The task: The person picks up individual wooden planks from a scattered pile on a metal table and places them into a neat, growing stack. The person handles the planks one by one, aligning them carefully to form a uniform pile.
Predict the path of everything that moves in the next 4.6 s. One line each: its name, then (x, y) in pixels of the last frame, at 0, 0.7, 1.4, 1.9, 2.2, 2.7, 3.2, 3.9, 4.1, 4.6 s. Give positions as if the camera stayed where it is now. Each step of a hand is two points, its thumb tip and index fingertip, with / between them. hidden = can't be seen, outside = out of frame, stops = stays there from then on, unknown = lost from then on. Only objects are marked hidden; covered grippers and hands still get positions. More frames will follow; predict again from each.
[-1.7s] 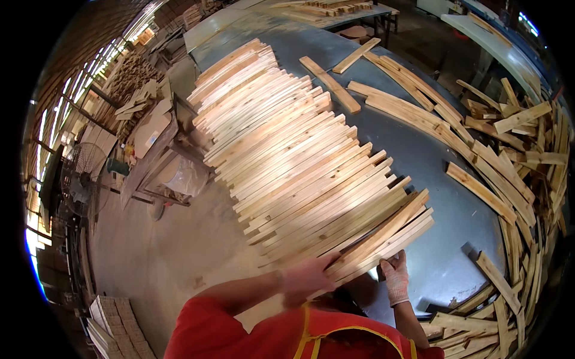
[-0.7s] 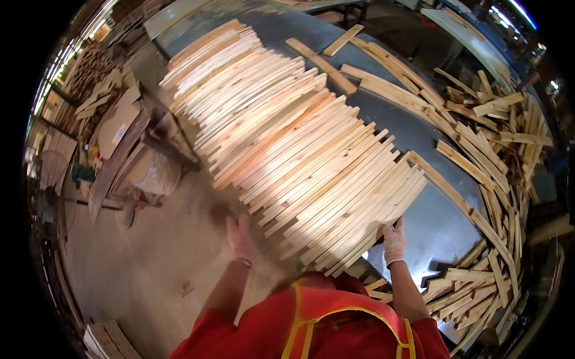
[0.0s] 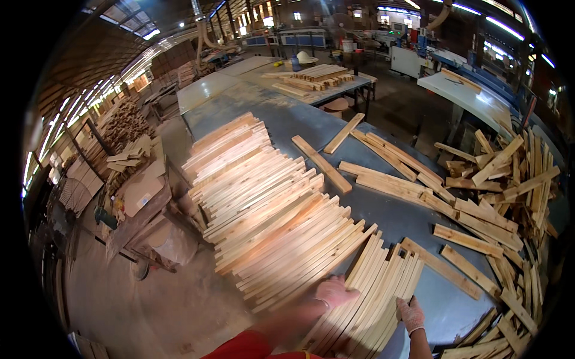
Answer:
bundle of pale planks: (373, 296) (441, 254) (332, 339) (355, 299) (357, 299) (357, 299) (357, 299) (369, 297) (366, 295) (350, 292)
brown wooden plank: hidden hidden hidden hidden (347, 300) (349, 306) (410, 327) (445, 288) stops
left hand: (356, 290)/(338, 281) (397, 281)/(381, 232) (312, 305)/(337, 308) (312, 289)/(322, 277) (278, 323)/(279, 311) (303, 351)/(305, 337) (308, 339)/(313, 346) (345, 301)/(341, 279) (335, 309)/(333, 283) (261, 262)/(254, 240)
right hand: (398, 301)/(405, 295) (470, 289)/(488, 272) (378, 344)/(410, 334) (374, 335)/(388, 316) (383, 326)/(400, 313) (343, 300)/(372, 284) (396, 336)/(418, 326) (358, 325)/(380, 314) (376, 310)/(393, 304) (364, 305)/(370, 304)

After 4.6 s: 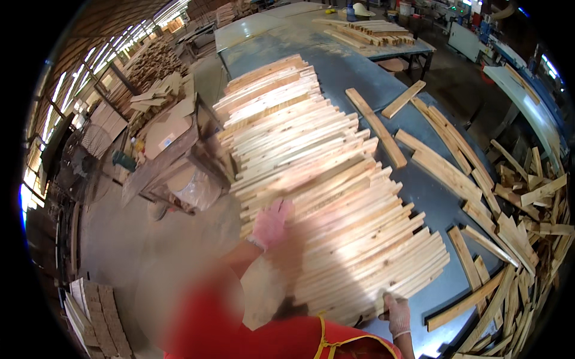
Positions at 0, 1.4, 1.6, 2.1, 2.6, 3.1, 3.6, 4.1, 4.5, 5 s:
bundle of pale planks: (377, 280) (325, 139) (325, 139) (325, 139) (325, 139) hidden hidden hidden hidden hidden
brown wooden plank: (467, 303) (467, 303) (467, 303) (467, 303) (467, 303) (472, 276) (430, 238) (399, 226) (397, 231) hidden
yellowish wooden plank: (404, 99) (404, 99) (409, 94) (374, 127) (337, 167) (341, 159) (330, 178) (330, 178) (336, 172) hidden
knotty wooden plank: (377, 127) (377, 127) (377, 127) (373, 136) (333, 167) (335, 153) (321, 167) (321, 167) hidden hidden
orange wooden plank: hidden hidden hidden hidden (445, 284) (436, 288) (448, 247) (424, 245) stops
left hand: (290, 230)/(287, 204) (318, 173)/(329, 161) (317, 179)/(327, 165) (316, 175)/(325, 165) (327, 184)/(338, 163) (320, 173)/(326, 149) (379, 249)/(387, 229) (365, 242)/(369, 242) (300, 198)/(311, 178) (318, 204)/(330, 187)
right hand: (387, 296)/(391, 295) (390, 123)/(400, 119) (390, 117)/(401, 111) (386, 177)/(400, 165) (285, 205)/(307, 200) (437, 281)/(458, 297) (402, 259)/(411, 255) (359, 249)/(360, 243) (342, 256)/(345, 252) (509, 274)/(513, 280)

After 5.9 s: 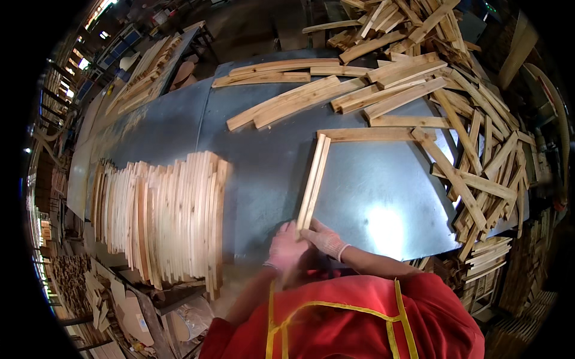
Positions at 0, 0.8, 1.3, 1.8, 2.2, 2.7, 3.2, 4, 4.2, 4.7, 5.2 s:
pair of wooden planks: (458, 180) (454, 192) (458, 195) (354, 175) (244, 213) hidden hidden hidden hidden hidden hidden
bunch of three planks: hidden hidden hidden hidden (482, 185) (482, 185) (453, 179) (340, 210) (326, 195) (245, 207) (252, 206)
dark wooden plank: hidden hidden hidden hidden hidden hidden (412, 136) (412, 136) (412, 136) (418, 147) (420, 157)
orange wooden plank: hidden (470, 133) (470, 133) (470, 133) (470, 133) (470, 133) (470, 133) (470, 133) (470, 133) (470, 133) (394, 145)
left hand: (302, 237)/(291, 218) (272, 239)/(257, 216) (342, 237)/(340, 214) (338, 233)/(321, 210) (240, 254)/(221, 237) (355, 218)/(353, 192) (438, 199)/(428, 182) (306, 254)/(298, 240) (317, 240)/(298, 217) (249, 238)/(235, 221) (364, 157)/(354, 135)
right hand: (301, 231)/(301, 224) (432, 200)/(447, 180) (458, 212)/(462, 192) (326, 211)/(336, 196) (376, 214)/(379, 204) (487, 186)/(492, 190) (449, 188)/(459, 183) (321, 257)/(331, 244) (313, 272)/(306, 256) (413, 158)/(423, 150) (416, 160)/(432, 143)

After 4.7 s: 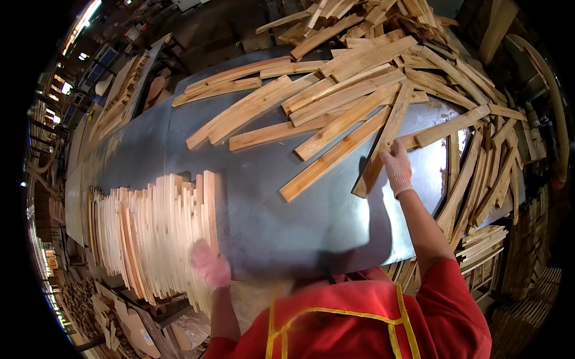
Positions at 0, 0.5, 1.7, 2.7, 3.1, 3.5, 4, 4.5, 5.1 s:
dark wooden plank: (385, 139) (388, 150) hidden hidden hidden hidden hidden hidden hidden
orange wooden plank: (334, 155) (346, 147) hidden hidden hidden hidden hidden hidden hidden
golden wooden plank: hidden hidden hidden (462, 151) (436, 171) (323, 226) (257, 232) (256, 210) (229, 231)
pale wooden plank: hidden hidden hidden hidden hidden (429, 171) (429, 171) (429, 171) (341, 193)
left hand: (220, 253)/(203, 240) (322, 160)/(310, 137) outside (470, 320)/(501, 301) outside outside outside (312, 244)/(292, 218) (236, 268)/(222, 257)
right hand: (379, 153)/(392, 141) (383, 155)/(401, 132) (270, 253)/(270, 234) (451, 158)/(467, 151) (429, 176)/(434, 168) (323, 240)/(329, 226) (272, 265)/(278, 238) (406, 158)/(411, 142) (332, 200)/(344, 187)

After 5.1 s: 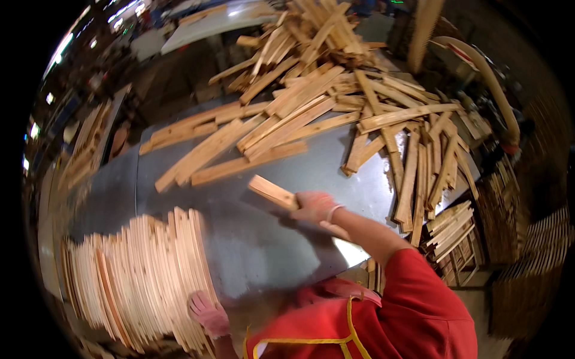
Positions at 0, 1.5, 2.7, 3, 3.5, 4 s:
yellowish wooden plank: hidden (288, 231) (258, 266) (182, 278) hidden hidden
rough brown plank: hidden hidden hidden hidden (365, 119) (316, 125)
left hand: (216, 303)/(200, 292) (283, 274)/(267, 256) (268, 268)/(261, 258) (192, 294)/(189, 289) (193, 305)/(175, 301) (249, 283)/(230, 267)
right hand: (291, 216)/(300, 206) (298, 236)/(282, 222) (289, 257)/(273, 249) (278, 263)/(263, 247) (310, 226)/(306, 215) (348, 139)/(351, 120)

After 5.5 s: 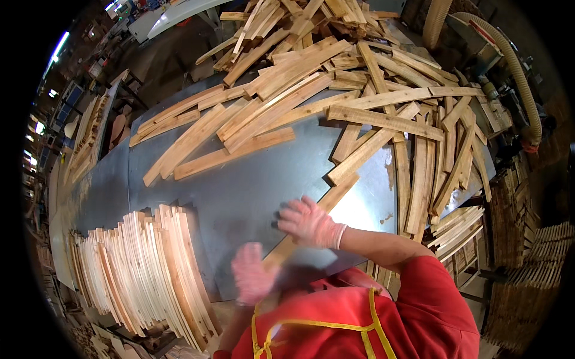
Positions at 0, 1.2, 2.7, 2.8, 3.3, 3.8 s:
light wooden plank: (310, 220) (219, 237) hidden hidden hidden hidden
reddish wooden plank: hidden hidden (235, 246) (224, 250) (206, 271) hidden
tan wooden plank: hidden hidden (347, 124) (347, 124) (317, 161) (272, 201)
pale wooden plank: hidden hidden (378, 168) (378, 168) (378, 168) (373, 185)
left hand: (276, 269)/(253, 244) (235, 282)/(222, 274) (247, 291)/(238, 283) (240, 296)/(230, 290) (250, 275)/(228, 258) (277, 260)/(270, 245)
right hand: (299, 230)/(290, 218) (225, 248)/(229, 234) (243, 262)/(228, 256) (266, 228)/(254, 213) (315, 213)/(324, 187) (375, 176)/(391, 161)

